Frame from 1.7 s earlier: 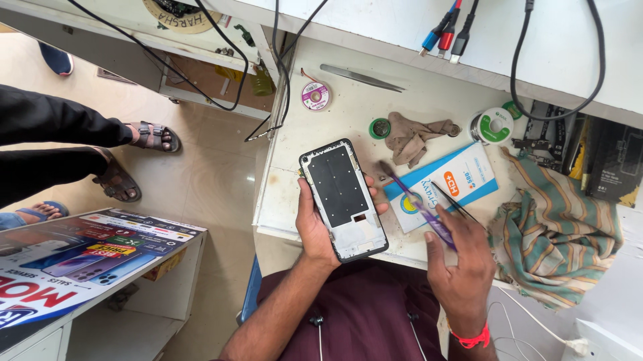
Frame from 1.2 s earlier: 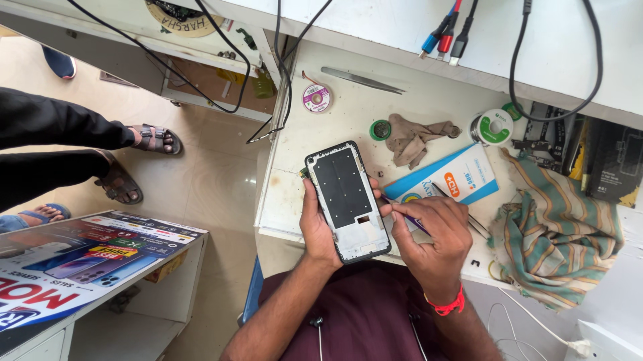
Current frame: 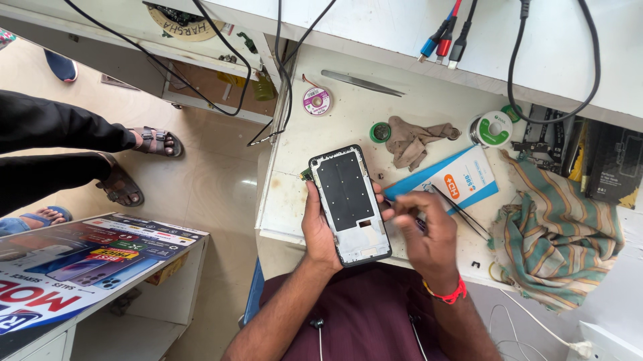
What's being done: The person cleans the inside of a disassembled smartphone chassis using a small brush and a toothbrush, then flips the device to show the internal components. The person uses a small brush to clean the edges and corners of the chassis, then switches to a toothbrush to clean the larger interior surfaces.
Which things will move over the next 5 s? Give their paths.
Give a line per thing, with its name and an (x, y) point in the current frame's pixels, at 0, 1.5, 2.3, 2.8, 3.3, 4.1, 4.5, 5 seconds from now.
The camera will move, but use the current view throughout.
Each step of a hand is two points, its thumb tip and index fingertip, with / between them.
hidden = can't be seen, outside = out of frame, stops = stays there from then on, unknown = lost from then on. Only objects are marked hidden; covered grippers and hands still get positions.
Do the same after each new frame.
disassembled smartphone chassis: (350, 206) (364, 195) (415, 190) (407, 203) (407, 203) (402, 204) (405, 205) (396, 205)
purple toothbrush: (418, 223) (440, 225) (440, 225) (440, 225) (440, 225) (440, 225) (440, 225) hidden
left hand: (305, 183)/(362, 174) (328, 198)/(347, 159) (389, 208)/(374, 168) (388, 225)/(384, 198) (398, 230)/(370, 183) (404, 235)/(384, 198) (398, 241)/(389, 201) (404, 238)/(394, 194)
right hand: (397, 213)/(401, 209) (422, 244)/(423, 194) (445, 206)/(433, 167) (419, 208)/(416, 179) (412, 209)/(413, 180) (407, 214)/(410, 180) (417, 211)/(411, 178) (414, 211)/(405, 178)

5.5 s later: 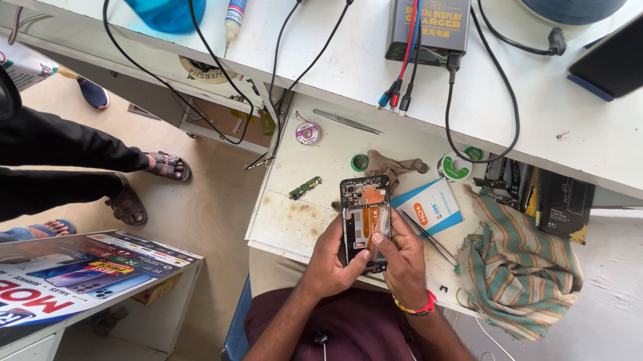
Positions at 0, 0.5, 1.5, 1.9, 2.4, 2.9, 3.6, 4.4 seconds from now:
left hand: (367, 252)/(363, 214) (374, 257)/(365, 214) (377, 252)/(364, 217) (375, 255)/(363, 219) (376, 253)/(363, 218) (359, 244)/(361, 217) (361, 243)/(345, 203) (362, 243)/(348, 203)

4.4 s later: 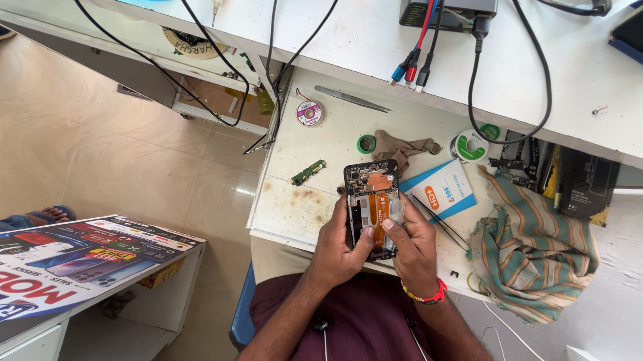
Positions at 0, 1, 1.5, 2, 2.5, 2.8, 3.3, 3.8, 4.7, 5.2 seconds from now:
disassembled smartphone chassis: (373, 211) (375, 209) (381, 208) (380, 210) (376, 213) (381, 215) (381, 215) (379, 215) (381, 218) (385, 219)
left hand: (370, 230)/(355, 188) (368, 228)/(339, 178) (371, 221)/(352, 188) (373, 222)/(380, 206) (373, 225)/(378, 207) (370, 223)/(349, 200) (376, 224)/(365, 200) (375, 226)/(382, 213) (378, 229)/(391, 211) (379, 230)/(388, 202)
right hand: (386, 222)/(387, 187) (389, 216)/(391, 186) (394, 214)/(397, 184) (394, 217)/(397, 185) (389, 220)/(391, 187) (392, 220)/(395, 189) (391, 221)/(394, 189) (390, 223)/(392, 191) (392, 227)/(394, 192) (396, 229)/(398, 194)

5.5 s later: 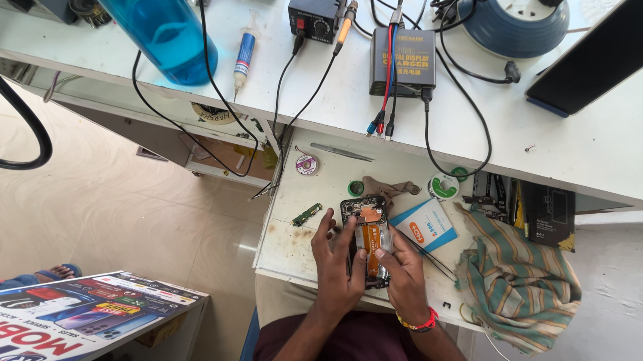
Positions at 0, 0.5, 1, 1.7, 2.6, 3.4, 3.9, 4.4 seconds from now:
disassembled smartphone chassis: (367, 243) (371, 242) (371, 244) (385, 250) (373, 243) (371, 242) (371, 241) (362, 252)
left hand: (361, 252)/(351, 219) (360, 252)/(354, 236) (361, 254)/(353, 240) (373, 265)/(365, 248) (366, 254)/(358, 251) (365, 252)/(355, 252) (370, 255)/(358, 245) (359, 249)/(359, 243)
right hand: (379, 252)/(377, 222) (383, 252)/(382, 222) (387, 252)/(383, 225) (402, 264)/(400, 237) (390, 253)/(382, 226) (385, 249)/(378, 227) (384, 249)/(379, 228) (377, 259)/(380, 232)

